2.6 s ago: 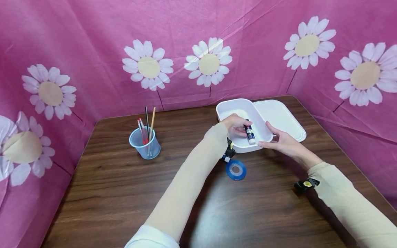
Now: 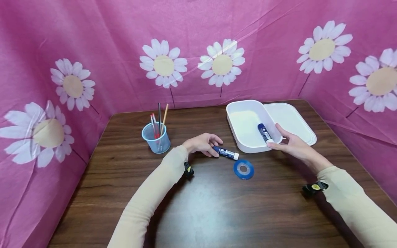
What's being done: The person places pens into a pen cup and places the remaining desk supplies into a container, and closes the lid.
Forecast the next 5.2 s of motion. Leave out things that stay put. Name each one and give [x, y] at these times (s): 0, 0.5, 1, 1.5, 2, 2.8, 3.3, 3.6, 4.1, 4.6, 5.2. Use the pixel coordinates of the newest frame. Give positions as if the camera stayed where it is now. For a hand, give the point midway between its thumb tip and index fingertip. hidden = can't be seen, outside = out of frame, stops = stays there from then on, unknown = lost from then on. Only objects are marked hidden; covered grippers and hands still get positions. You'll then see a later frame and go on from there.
blue and white glue stick: [226, 153] [227, 151] [227, 149] [231, 149] [237, 150] [237, 133] [253, 118] [265, 110] [276, 104] [277, 103] [268, 109]
left hand: [225, 151] [225, 152] [227, 151] [231, 148] [239, 145] [242, 120] [260, 103] [271, 94] [285, 89] [287, 87] [277, 95]

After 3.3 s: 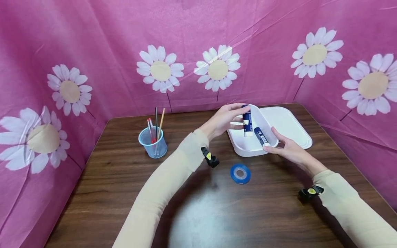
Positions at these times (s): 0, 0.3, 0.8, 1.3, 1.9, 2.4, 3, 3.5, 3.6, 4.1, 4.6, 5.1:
blue and white glue stick: [247, 121] [259, 113] [269, 107] [271, 107] [263, 113] [257, 119] [256, 130] [254, 135] stops
left hand: [255, 107] [266, 98] [278, 93] [281, 91] [272, 99] [264, 107] [261, 120] [258, 125] [258, 126] [258, 126] [261, 122] [248, 148]

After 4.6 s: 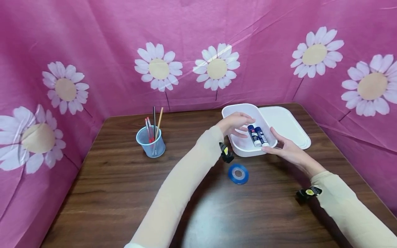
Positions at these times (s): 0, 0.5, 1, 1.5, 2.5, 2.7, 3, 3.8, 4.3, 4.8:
blue tape roll: [238, 174] [238, 174] [238, 174] [239, 174] [239, 171] [237, 164] [236, 152] [244, 123] [241, 126] [244, 128]
left hand: [260, 122] [246, 148] [242, 164] [246, 175] [243, 167] [242, 159] [240, 147] [246, 117] [244, 119] [246, 121]

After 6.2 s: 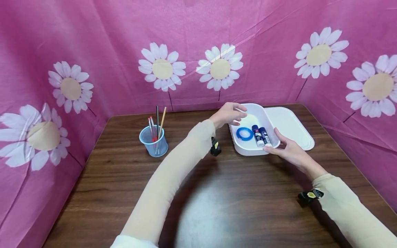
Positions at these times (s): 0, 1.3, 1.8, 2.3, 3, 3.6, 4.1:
left hand: [252, 113] [243, 138] stops
right hand: [277, 138] [277, 138] [276, 138] [303, 128] [319, 138] [309, 147] [296, 147]

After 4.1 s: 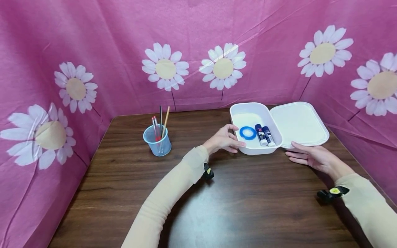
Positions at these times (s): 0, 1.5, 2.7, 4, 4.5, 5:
white plastic container lid: [298, 125] [307, 111] [271, 106] [251, 119] [255, 120] [256, 123]
left hand: [246, 137] [247, 137] [262, 109] [258, 111] [253, 122] [246, 127]
right hand: [299, 146] [303, 137] [281, 137] [273, 138] [275, 140] [276, 144]

